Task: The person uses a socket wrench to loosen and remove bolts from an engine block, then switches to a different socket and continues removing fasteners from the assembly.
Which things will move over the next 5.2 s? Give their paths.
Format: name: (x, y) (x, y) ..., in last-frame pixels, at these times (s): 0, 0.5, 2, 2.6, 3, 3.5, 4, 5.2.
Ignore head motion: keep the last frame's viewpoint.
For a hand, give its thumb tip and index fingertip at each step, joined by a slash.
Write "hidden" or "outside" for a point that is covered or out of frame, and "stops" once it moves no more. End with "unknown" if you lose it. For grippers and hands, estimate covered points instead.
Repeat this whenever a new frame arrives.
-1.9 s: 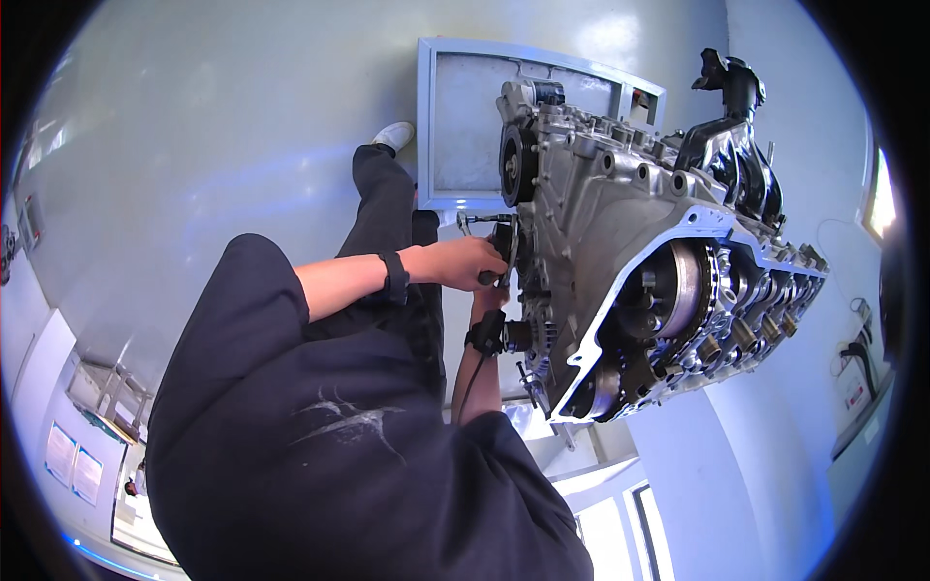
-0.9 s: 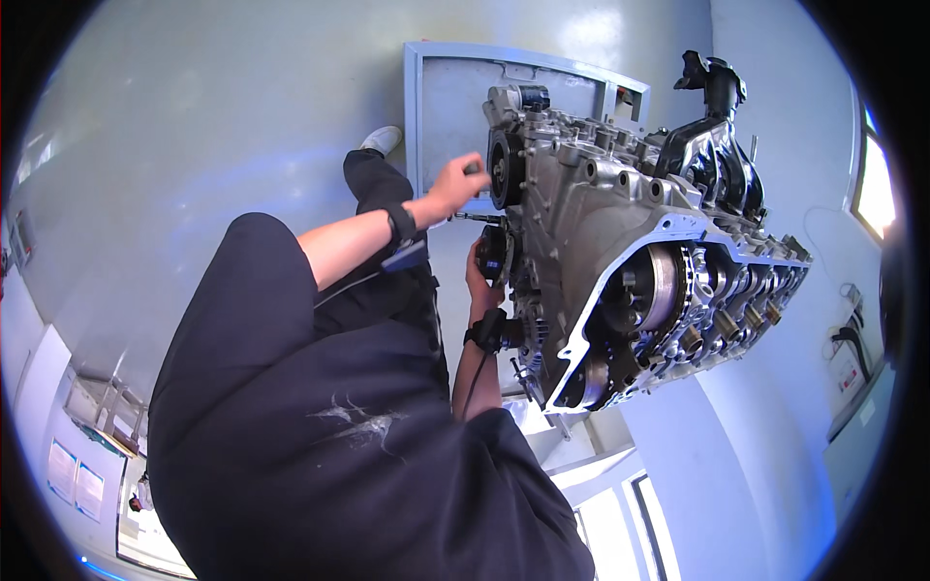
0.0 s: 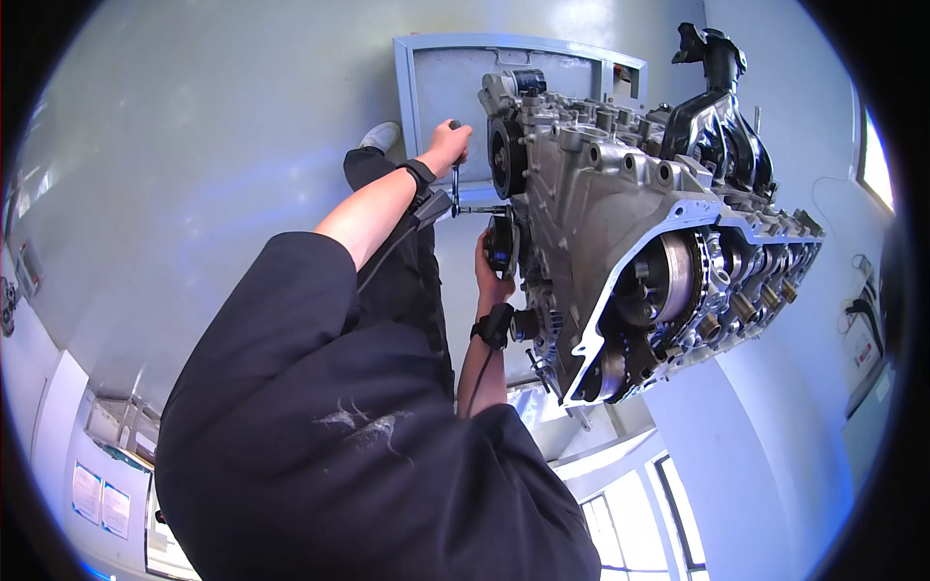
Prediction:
ratchet socket wrench: (456, 177) (471, 223) (467, 190) (473, 206) (472, 226) (456, 180) (472, 237) (468, 223)
left hand: (472, 131)/(466, 132) (500, 247)/(492, 240) (502, 167)/(485, 171) (498, 215)/(484, 212) (490, 249)/(483, 245) (475, 137)/(466, 138) (480, 257)/(484, 252) (484, 233)/(480, 230)

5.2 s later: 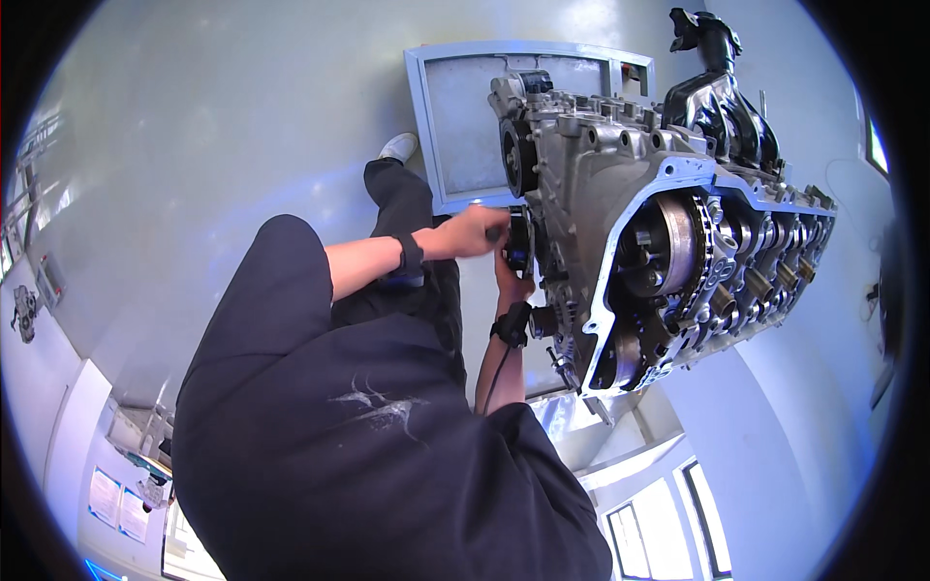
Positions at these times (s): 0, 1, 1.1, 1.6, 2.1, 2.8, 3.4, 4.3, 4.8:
ratchet socket wrench: (485, 222) (471, 194) (484, 205) (476, 239) (475, 186) (477, 199) (479, 237) (455, 181) (484, 215)
left hand: (501, 232)/(497, 229) (495, 182)/(482, 184) (508, 207)/(493, 206) (488, 292)/(496, 289) (504, 160)/(492, 163) (498, 192)/(487, 196) (501, 281)/(497, 275) (468, 131)/(461, 135) (517, 214)/(508, 211)

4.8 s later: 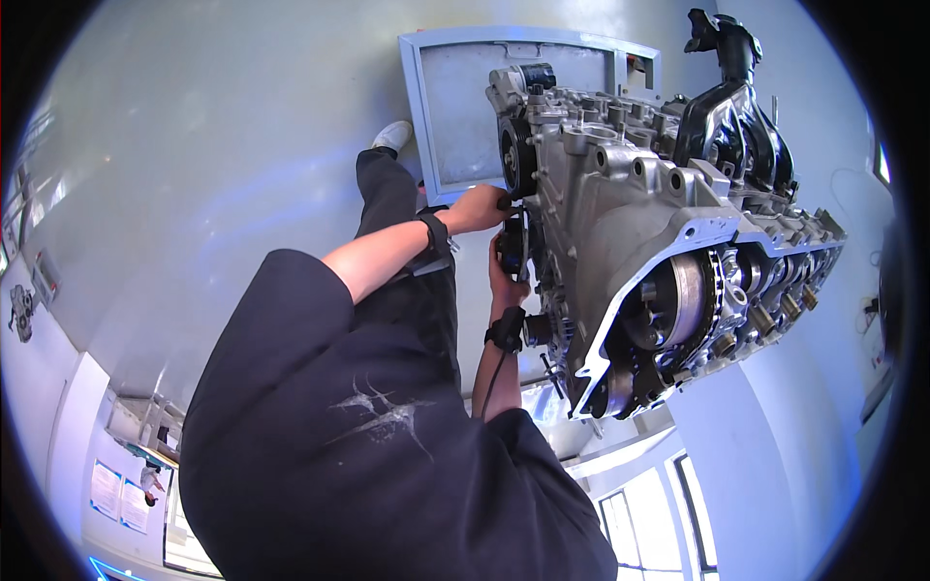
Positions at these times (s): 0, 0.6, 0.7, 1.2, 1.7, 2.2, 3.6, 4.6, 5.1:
left hand: (514, 214)/(505, 209) (515, 205)/(515, 201) (515, 207)/(515, 202) (520, 209)/(517, 210) (517, 209)/(518, 204) (520, 209)/(523, 201) (520, 211)/(514, 211) stops

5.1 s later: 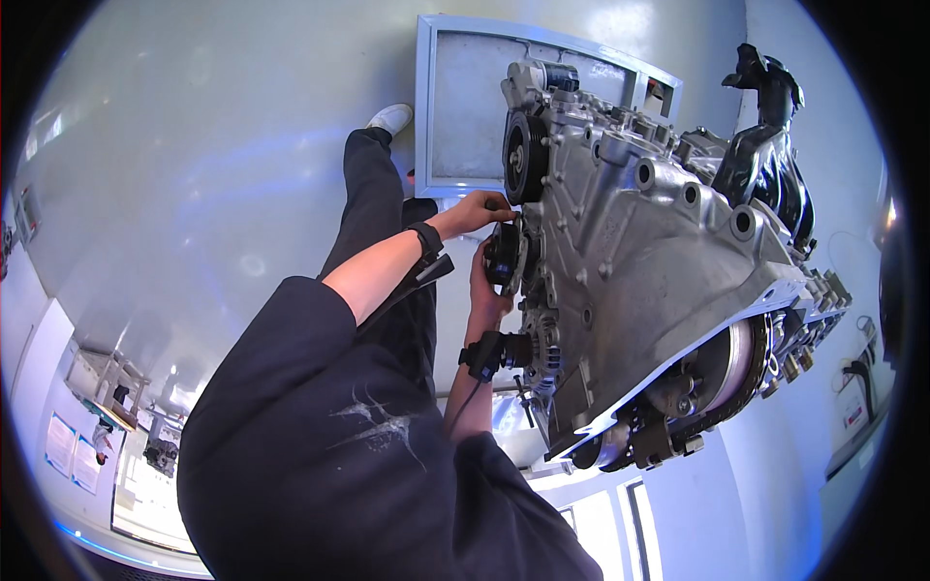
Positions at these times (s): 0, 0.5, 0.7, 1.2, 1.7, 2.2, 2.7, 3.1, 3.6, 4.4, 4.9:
ratchet socket wrench: (466, 225) (466, 227) (466, 226) (468, 226) (463, 222) (454, 230) (462, 221) (457, 224) (453, 235) stops

